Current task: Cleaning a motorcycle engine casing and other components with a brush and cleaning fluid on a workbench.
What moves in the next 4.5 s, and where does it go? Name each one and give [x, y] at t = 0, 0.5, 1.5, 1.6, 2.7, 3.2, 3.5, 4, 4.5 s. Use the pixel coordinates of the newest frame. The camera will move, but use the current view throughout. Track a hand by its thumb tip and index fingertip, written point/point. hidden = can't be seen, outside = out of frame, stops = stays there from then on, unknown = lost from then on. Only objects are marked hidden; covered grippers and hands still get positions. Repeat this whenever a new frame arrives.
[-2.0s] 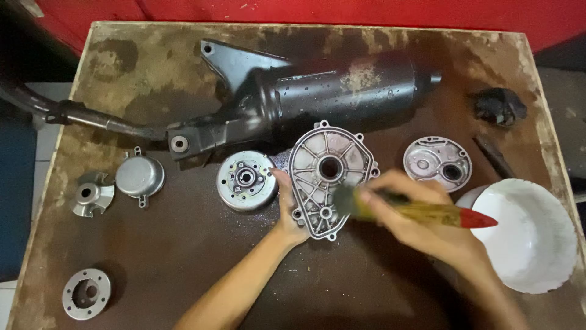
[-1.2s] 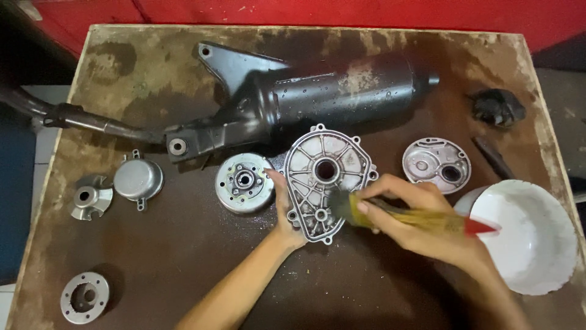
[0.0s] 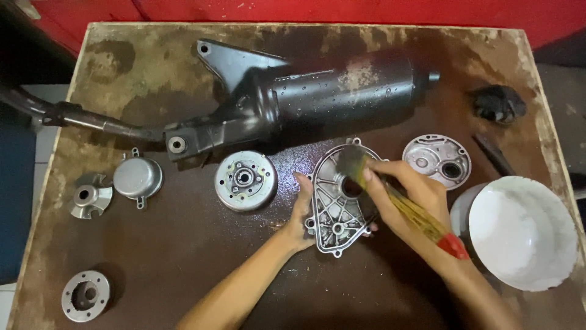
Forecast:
ribbed silver engine casing: [344, 196] [346, 198] [336, 190] [334, 186] [331, 185] [341, 196] [345, 201] [346, 201] [349, 206]
yellow paintbrush with red tip: [399, 204] [416, 204] [426, 213] [424, 203] [411, 219] [406, 214] stops
left hand: [298, 176]/[361, 184] [297, 177]/[368, 196] [277, 176]/[350, 169] [278, 175]/[350, 169] [271, 173]/[334, 173] [287, 169]/[361, 182] [295, 173]/[360, 186] [296, 177]/[349, 194] [301, 181]/[357, 191]
right hand: [368, 180]/[367, 167] [372, 188]/[369, 180] [377, 200]/[375, 196] [382, 188]/[382, 179] [367, 197]/[366, 187] [368, 186]/[366, 176] [365, 188]/[363, 179] [364, 188]/[362, 179] [364, 200]/[361, 186]

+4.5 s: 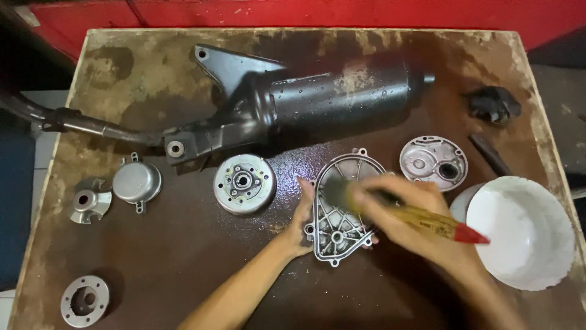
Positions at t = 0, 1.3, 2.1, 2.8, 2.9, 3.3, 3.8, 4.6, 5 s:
ribbed silver engine casing: [347, 205] [335, 195] [328, 188] [333, 189] [331, 188] [332, 191] [324, 185] stops
yellow paintbrush with red tip: [403, 214] [394, 218] [405, 223] [411, 223] [409, 211] [407, 235] [407, 213] [413, 206] [413, 213]
left hand: [299, 181]/[355, 191] [278, 180]/[343, 185] [267, 176]/[331, 172] [270, 177]/[337, 177] [271, 177]/[338, 179] [270, 175]/[336, 174] [268, 175]/[331, 169] [268, 177]/[326, 164] [267, 175]/[326, 164]
right hand: [361, 198]/[358, 185] [354, 203]/[351, 189] [362, 206]/[359, 197] [361, 217]/[353, 208] [367, 186]/[364, 177] [357, 233]/[350, 224] [360, 197]/[361, 190] [374, 179]/[378, 170] [363, 208]/[361, 203]

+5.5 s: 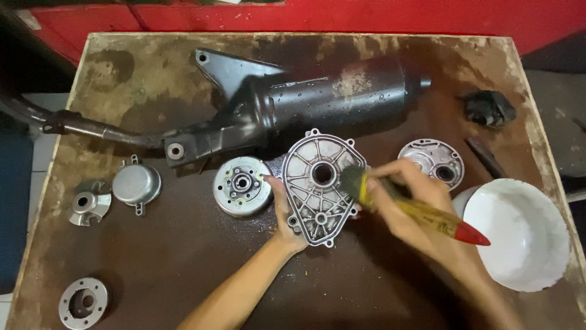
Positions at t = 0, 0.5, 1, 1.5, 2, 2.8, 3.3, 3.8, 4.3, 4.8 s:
ribbed silver engine casing: [322, 186] [326, 189] [330, 191] [343, 210] [344, 215] [333, 190] [316, 185] [316, 183] [323, 186] [326, 190]
yellow paintbrush with red tip: [412, 209] [413, 214] [401, 235] [409, 219] [411, 207] [405, 217] [403, 232] [405, 222] [414, 207] [415, 217]
left hand: [263, 177]/[331, 163] [265, 176]/[328, 167] [270, 176]/[337, 175] [298, 183]/[343, 194] [304, 182]/[365, 201] [271, 181]/[336, 178] [259, 182]/[317, 168] [259, 186]/[312, 167] [262, 184]/[326, 168] [265, 179]/[335, 174]
right hand: [372, 184]/[373, 175] [362, 203]/[363, 198] [351, 229]/[348, 217] [362, 200]/[365, 191] [370, 181]/[371, 173] [359, 207]/[356, 201] [352, 226]/[348, 221] [361, 207]/[355, 197] [371, 181]/[369, 174] [366, 214]/[360, 208]

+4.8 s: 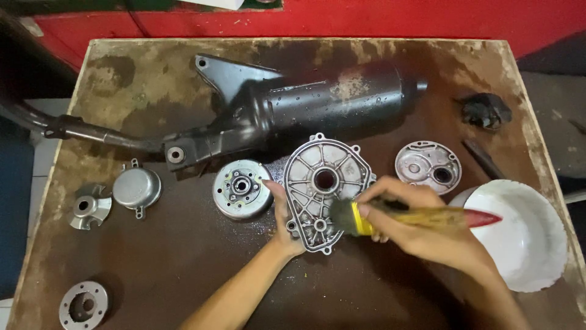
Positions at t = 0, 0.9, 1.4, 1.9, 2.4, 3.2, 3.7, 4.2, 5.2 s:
ribbed silver engine casing: [325, 192] [330, 196] [341, 201] [339, 203] [341, 204] [339, 197] [321, 188] [320, 193] [323, 188]
yellow paintbrush with red tip: [413, 217] [417, 219] [395, 226] [396, 221] [402, 210] [400, 217] [377, 204] [379, 205] [389, 196]
left hand: [265, 181]/[333, 176] [270, 178]/[345, 180] [292, 189]/[343, 203] [294, 188]/[340, 201] [295, 189]/[340, 201] [290, 184]/[331, 191] [305, 173]/[296, 167] [308, 181]/[288, 169] [334, 235]/[312, 162]
right hand: [365, 215]/[358, 209] [366, 211]/[363, 207] [351, 217]/[346, 207] [356, 201]/[356, 191] [366, 181]/[367, 173] [355, 201]/[353, 193] [341, 199]/[338, 194] [349, 189]/[348, 185] [363, 181]/[362, 180]

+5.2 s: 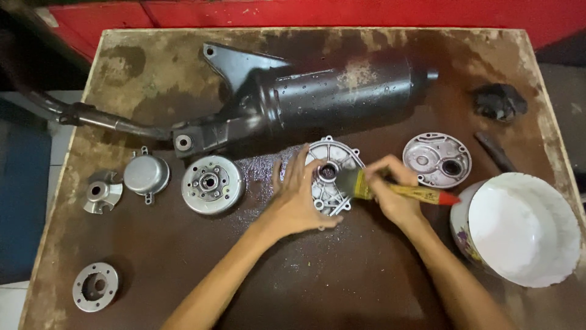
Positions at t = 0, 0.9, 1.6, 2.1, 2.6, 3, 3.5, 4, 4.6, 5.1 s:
yellow paintbrush with red tip: [396, 190] [400, 190] [400, 191] [395, 189] [382, 193] [381, 191] [381, 183] [380, 178] [374, 195] [374, 191]
left hand: [339, 227]/[319, 155] [338, 216]/[318, 154] [339, 215]/[309, 146] [333, 220]/[291, 149] [334, 222]/[302, 161] [331, 224]/[302, 162] [330, 225]/[304, 165] [332, 223]/[303, 163] stops
right hand: [370, 174]/[369, 174] [373, 168]/[373, 169] [375, 170]/[375, 170] [370, 167]/[371, 166] [352, 179]/[357, 168] [351, 178]/[353, 172] [352, 168]/[356, 163] [354, 160]/[356, 157] [345, 180]/[346, 175] [347, 175]/[349, 171]

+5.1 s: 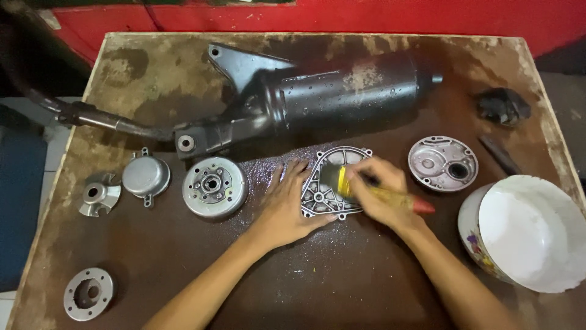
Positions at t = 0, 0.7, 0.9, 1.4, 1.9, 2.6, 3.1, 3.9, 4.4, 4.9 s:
yellow paintbrush with red tip: [377, 191] [380, 181] [375, 190] [379, 184] [396, 182] [395, 189] [381, 199] [380, 198] [385, 206] [401, 207]
right hand: [350, 175]/[352, 171] [352, 165]/[353, 162] [346, 177]/[347, 172] [354, 166]/[357, 162] [372, 160]/[374, 157] [368, 169]/[369, 169] [355, 185]/[352, 177] [353, 187]/[352, 180] [355, 193]/[353, 186] [371, 192]/[370, 192]

